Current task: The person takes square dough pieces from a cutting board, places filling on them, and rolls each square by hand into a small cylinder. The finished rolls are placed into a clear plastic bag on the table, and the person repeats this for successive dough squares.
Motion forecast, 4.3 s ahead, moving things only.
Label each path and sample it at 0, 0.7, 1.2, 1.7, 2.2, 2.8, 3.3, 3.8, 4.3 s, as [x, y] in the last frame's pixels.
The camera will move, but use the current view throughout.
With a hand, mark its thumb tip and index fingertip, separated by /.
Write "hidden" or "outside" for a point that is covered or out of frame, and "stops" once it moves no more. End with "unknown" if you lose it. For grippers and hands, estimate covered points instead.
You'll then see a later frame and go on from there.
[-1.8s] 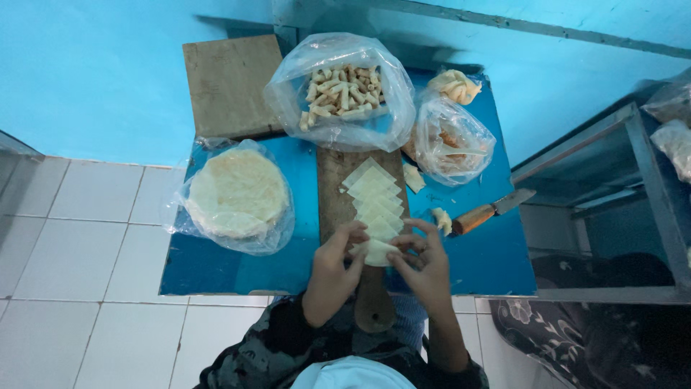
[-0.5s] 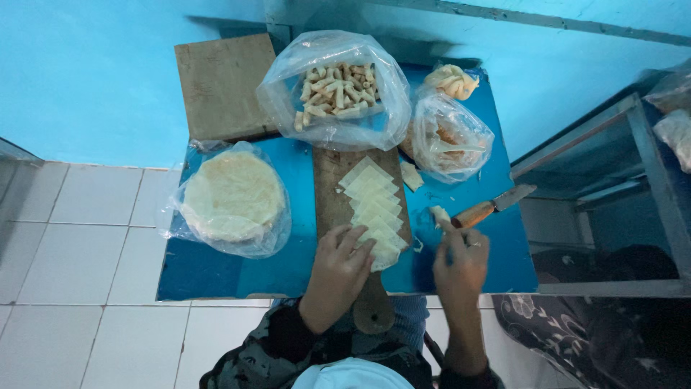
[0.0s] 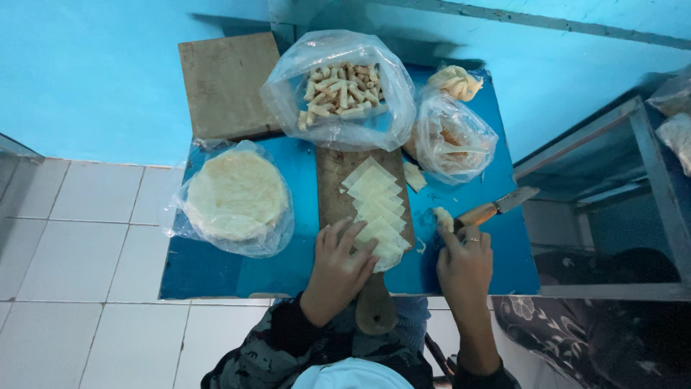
right hand: [446, 249]/[441, 230] [410, 249]/[390, 230] [406, 246]/[383, 222] [466, 255]/[444, 222] [451, 242]/[439, 219] [412, 246]/[390, 221] [402, 231]/[380, 206] [404, 223]/[373, 197] [404, 213]/[378, 192]

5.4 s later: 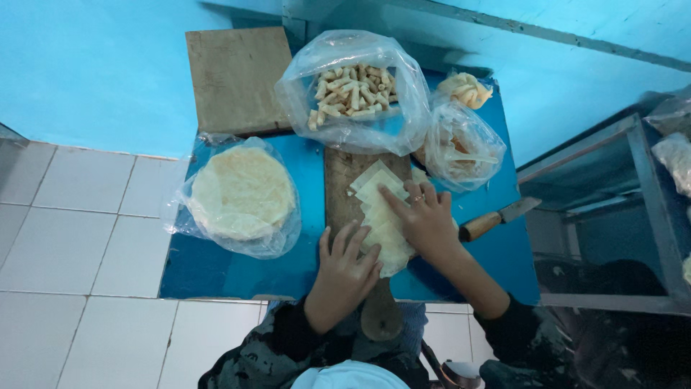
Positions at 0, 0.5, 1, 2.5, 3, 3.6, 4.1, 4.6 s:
right hand: [408, 215]/[383, 184] [418, 197]/[395, 165] [462, 244]/[441, 213] [405, 184]/[378, 159] [411, 202]/[384, 171] [414, 213]/[387, 181] [412, 230]/[384, 202] [415, 242]/[380, 215]

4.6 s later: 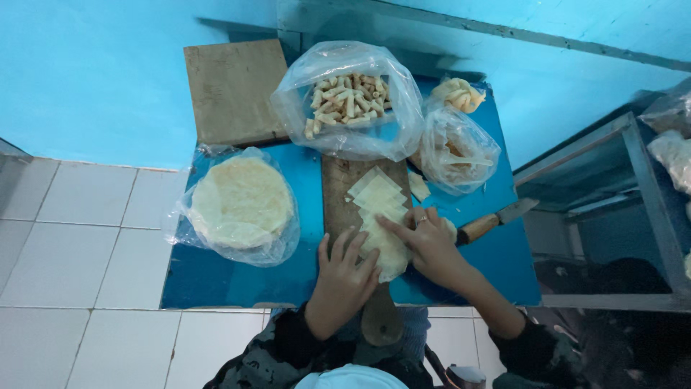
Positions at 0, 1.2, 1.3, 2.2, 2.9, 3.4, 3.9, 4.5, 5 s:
white plastic spoon: [463, 161] [463, 161] [463, 161] [459, 152] [480, 170] [475, 158] stops
left hand: [378, 272]/[375, 252] [373, 272]/[373, 252] [373, 271]/[372, 251] [370, 267]/[370, 249] [352, 287]/[353, 261] [349, 278]/[357, 264] [351, 276]/[355, 267] [354, 273]/[354, 264] [353, 271]/[354, 261]
right hand: [415, 246]/[379, 220] [426, 254]/[399, 230] [420, 264]/[388, 241] [464, 148]/[473, 132] [503, 168]/[524, 155] [492, 153]/[510, 136] [493, 154]/[513, 140] [483, 152]/[501, 140] [490, 151]/[510, 139]

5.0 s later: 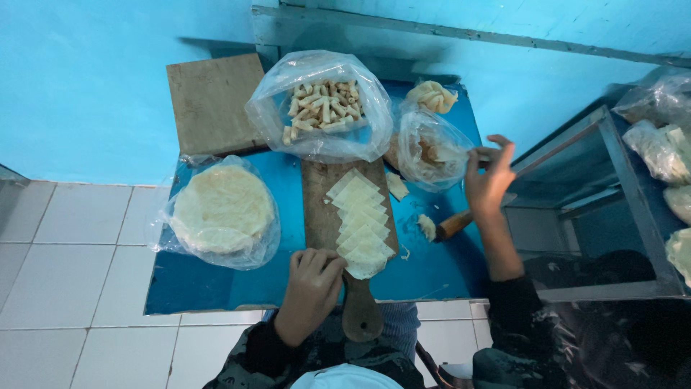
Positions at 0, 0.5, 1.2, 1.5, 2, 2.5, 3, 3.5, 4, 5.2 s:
white plastic spoon: [455, 157] [455, 156] [381, 261] [380, 263] [471, 153] [442, 162] stops
left hand: [340, 274]/[341, 264] [342, 271]/[342, 262] [344, 272]/[346, 263] [347, 272]/[347, 263] [361, 272]/[362, 261] [362, 277]/[363, 267] [364, 276]/[364, 264] [360, 275]/[361, 266] [359, 271]/[360, 265] [354, 261]/[354, 256]
right hand: [472, 149]/[489, 137] [472, 149]/[496, 139] [409, 265]/[423, 252] [411, 283]/[419, 281] [483, 149]/[503, 132] [383, 271]/[402, 249] [374, 271]/[391, 255] [380, 282]/[377, 268] [374, 265]/[379, 237] [369, 262]/[368, 237]

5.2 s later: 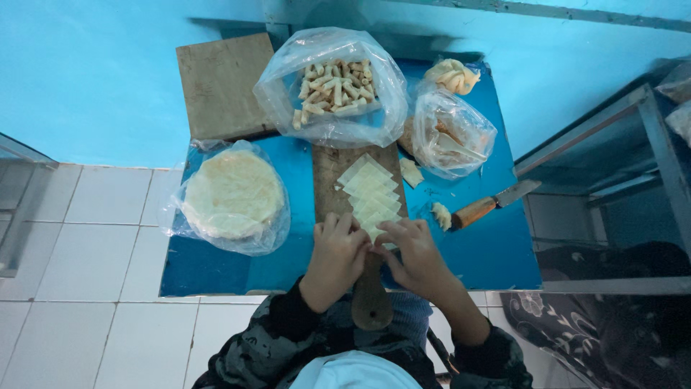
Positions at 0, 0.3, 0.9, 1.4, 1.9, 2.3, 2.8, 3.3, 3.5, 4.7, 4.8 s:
white plastic spoon: [460, 148] [460, 148] [460, 148] [460, 148] [460, 148] [460, 148] [463, 139] [457, 144] [455, 138] [394, 232] [392, 233]
thin pale dough square: [374, 244] [374, 242] [374, 238] [369, 225] [379, 234] hidden hidden hidden hidden hidden hidden
left hand: [366, 248]/[365, 243] [364, 248]/[365, 243] [367, 241]/[368, 236] [365, 242]/[364, 207] [381, 242]/[365, 202] [344, 227]/[325, 197] [352, 233]/[339, 208] [358, 236]/[347, 214] [356, 238]/[347, 216] [358, 240]/[353, 235] [360, 236]/[354, 230]
right hand: [381, 250]/[380, 225] [378, 248]/[379, 224] [385, 248]/[383, 233] [382, 231]/[377, 209] [388, 235]/[392, 194] [397, 242]/[375, 218] [465, 147]/[481, 118] [468, 144]/[476, 127] [459, 142]/[466, 125] [423, 231]/[440, 216] [420, 237]/[435, 226]

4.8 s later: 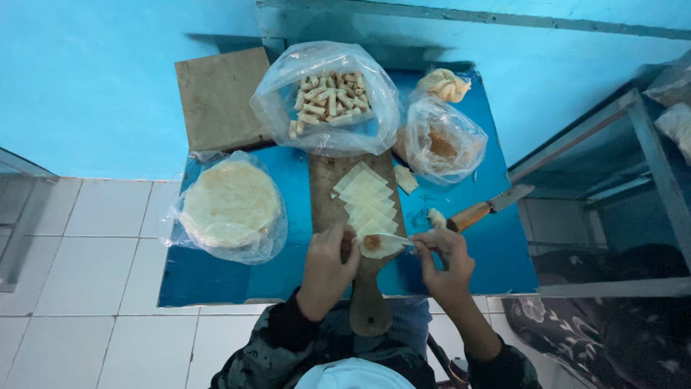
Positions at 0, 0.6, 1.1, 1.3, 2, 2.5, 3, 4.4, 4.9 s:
white plastic spoon: [390, 240] [390, 236] [425, 210] [479, 156] [452, 160] stops
left hand: [358, 244]/[352, 237] [362, 246]/[357, 235] [365, 243]/[363, 229] [369, 245]/[370, 230] [373, 252]/[370, 245] [375, 254]/[373, 245] [373, 253]/[371, 247] [365, 251]/[369, 243] [370, 240]/[369, 238]
right hand: [418, 243]/[433, 232] [418, 244]/[432, 237] [461, 212]/[479, 201] [505, 161]/[525, 148] [398, 248]/[414, 229] [386, 249]/[397, 228] [389, 261]/[392, 245] [388, 242]/[380, 218] [387, 241]/[383, 222]

